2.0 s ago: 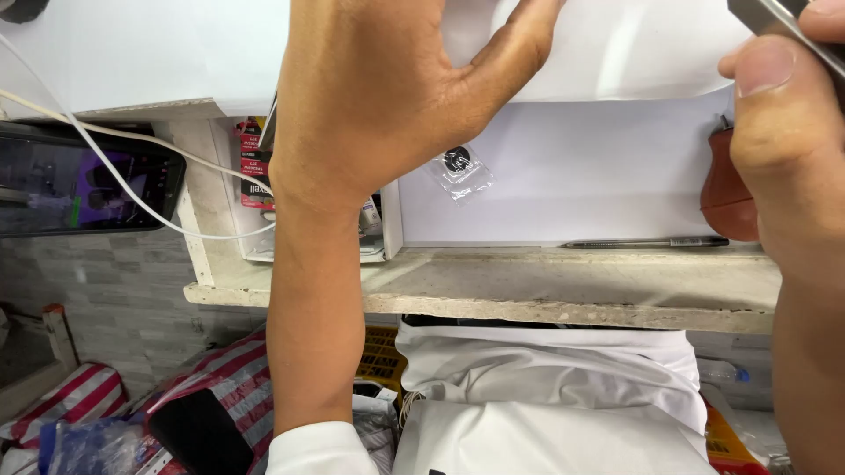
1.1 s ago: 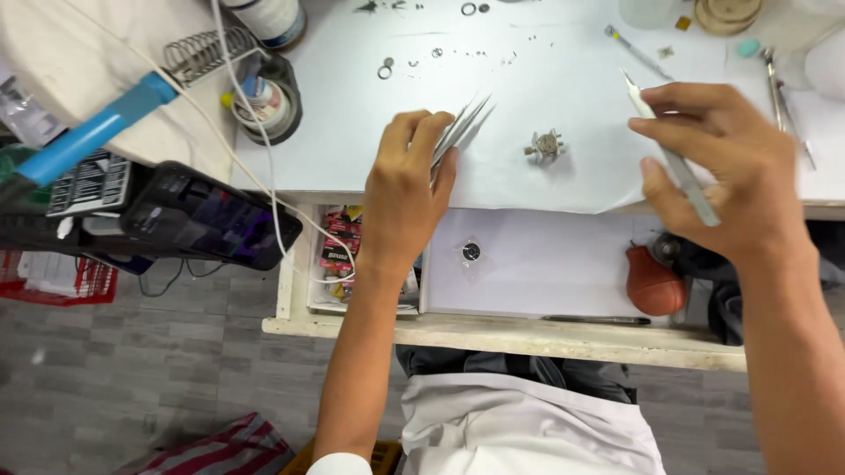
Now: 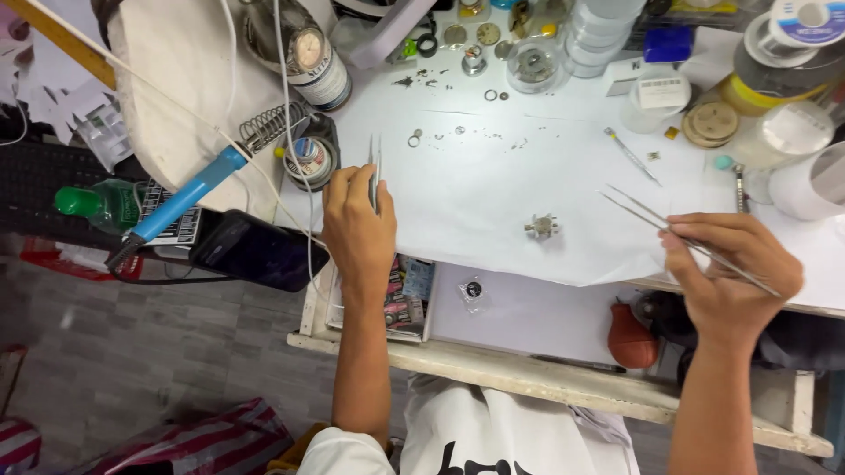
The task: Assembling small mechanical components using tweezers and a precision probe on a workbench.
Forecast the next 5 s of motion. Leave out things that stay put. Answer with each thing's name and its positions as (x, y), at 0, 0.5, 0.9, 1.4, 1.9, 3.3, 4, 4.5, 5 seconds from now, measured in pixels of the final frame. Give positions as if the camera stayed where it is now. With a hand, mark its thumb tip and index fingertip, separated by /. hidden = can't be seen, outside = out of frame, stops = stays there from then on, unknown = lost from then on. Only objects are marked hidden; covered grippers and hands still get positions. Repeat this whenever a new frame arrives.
steel tweezers: (692, 241) (693, 236) (691, 234) (683, 241) (683, 241) (602, 153) (591, 149) (608, 155) (618, 271)
metal holder with watch movement: (541, 227) (541, 227) (541, 227) (541, 227) (544, 218) (526, 204) stops
left hand: (378, 186)/(372, 169) (382, 188)/(382, 171) (453, 196)/(463, 182) (538, 232)/(533, 205) (546, 228)/(535, 200) (507, 211)/(515, 179) (510, 214)/(516, 181) (519, 217)/(519, 181) (528, 210)/(524, 198)
right hand: (664, 228)/(681, 229) (659, 219)/(676, 219) (659, 226)/(671, 222) (649, 228)/(660, 222) (652, 228)/(663, 222) (569, 157)/(577, 145) (563, 154)/(568, 140) (573, 156)/(582, 144) (606, 252)/(611, 255)

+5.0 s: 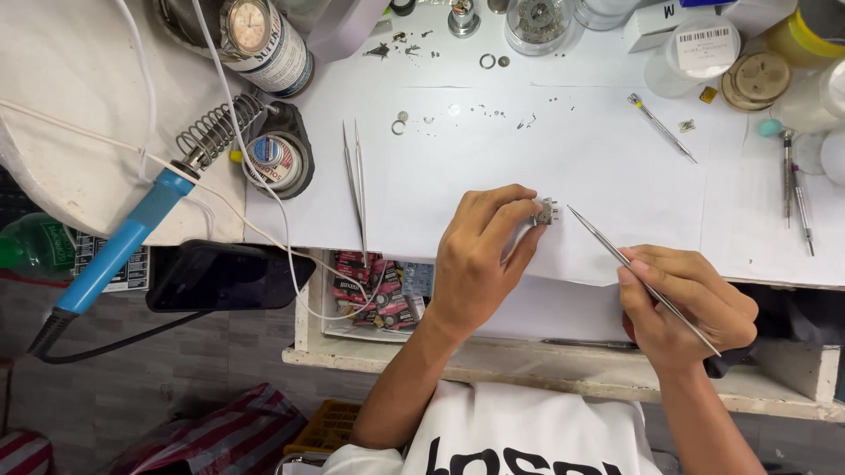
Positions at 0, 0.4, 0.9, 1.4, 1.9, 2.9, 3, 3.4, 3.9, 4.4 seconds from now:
metal holder with watch movement: (544, 212) (543, 212) (527, 206) stops
left hand: (540, 220)/(535, 209) (549, 222)/(534, 204) (533, 216)/(516, 197) stops
right hand: (628, 258)/(637, 264) (619, 264)/(631, 274) (623, 260)/(639, 266) (605, 258)/(616, 270) stops

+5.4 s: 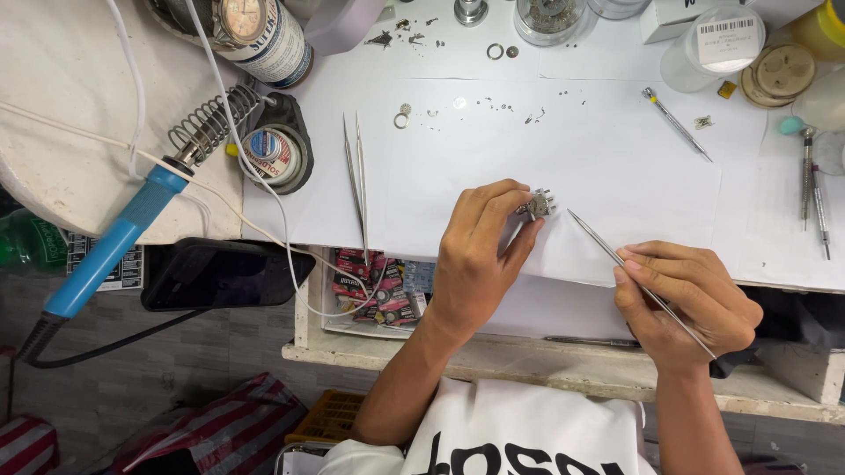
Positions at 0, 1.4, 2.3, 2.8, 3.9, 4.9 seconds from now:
steel tweezers: (643, 284) (640, 279) (639, 184) (578, 139) (555, 109) (529, 128)
right hand: (621, 256)/(630, 270) (618, 252)/(630, 264) (591, 170)/(605, 169) (541, 138)/(545, 132) (520, 112)/(520, 104) (497, 137)/(498, 125)

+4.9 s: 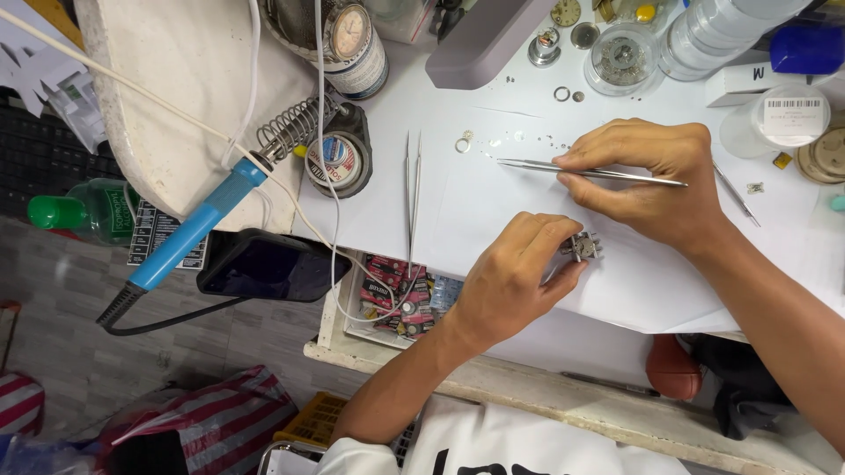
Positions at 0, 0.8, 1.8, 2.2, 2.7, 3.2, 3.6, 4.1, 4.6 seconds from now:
steel tweezers: (593, 173) (602, 160) (601, 149) (609, 145) (604, 148) (603, 147) (599, 146) (600, 147) (652, 153)
right hand: (559, 176)/(562, 166) (570, 159)/(573, 152) (569, 143)/(571, 137) (574, 142)/(580, 131) (568, 146)/(575, 135) (567, 144)/(576, 134) (565, 145)/(571, 135) (572, 143)/(572, 135) (608, 161)/(617, 154)

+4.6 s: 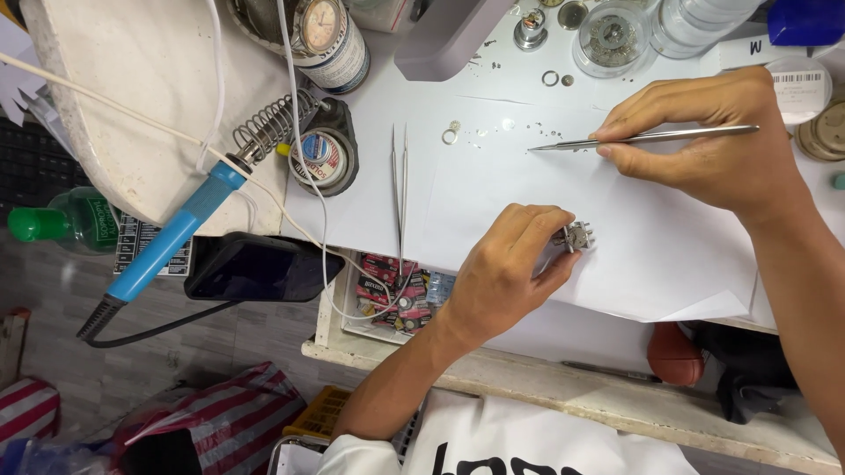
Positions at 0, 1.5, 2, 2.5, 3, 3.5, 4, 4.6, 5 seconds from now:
steel tweezers: (643, 137) (608, 144) (625, 136) (642, 155) (647, 156) (726, 304) (714, 308) stops
left hand: (572, 243)/(569, 223) (571, 243)/(569, 224) (572, 242)/(570, 223) (571, 242)/(569, 223) (573, 243)/(570, 226) (579, 244)/(575, 239) stops
right hand: (598, 147)/(606, 140) (568, 151)/(576, 144) (574, 143)/(589, 132) (600, 164)/(608, 150) (600, 163)/(613, 153) (679, 278)/(693, 288) (666, 284)/(684, 292) (660, 284)/(678, 292) (658, 285)/(675, 293)

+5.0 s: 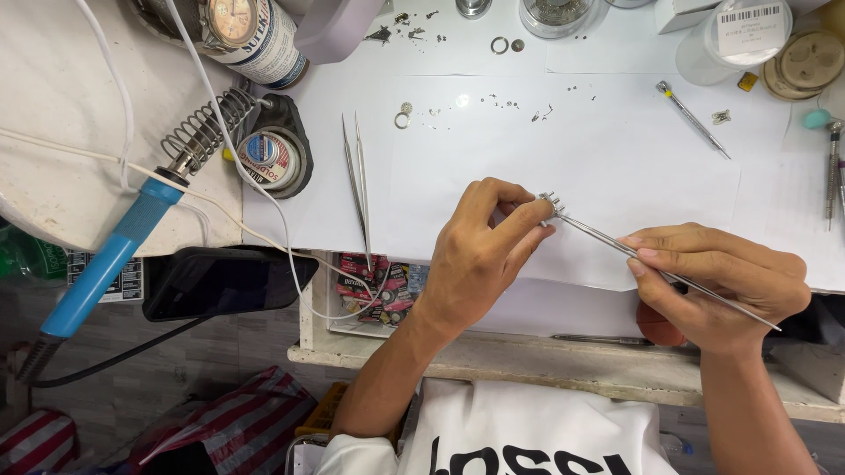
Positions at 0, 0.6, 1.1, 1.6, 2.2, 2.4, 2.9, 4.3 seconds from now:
steel tweezers: (671, 272) (762, 240) (707, 214) (736, 260) stops
yellow-banded precision screwdriver: (695, 120) (695, 120) (695, 120) (661, 107) (610, 193) (620, 178) (598, 197) (584, 204)
right hand: (629, 250)/(647, 257) (716, 234)/(736, 233) (723, 225)/(709, 219) (694, 103)/(682, 113) (605, 196)/(664, 170) (601, 182)/(686, 138) (580, 203)/(629, 183) (571, 206)/(614, 192)

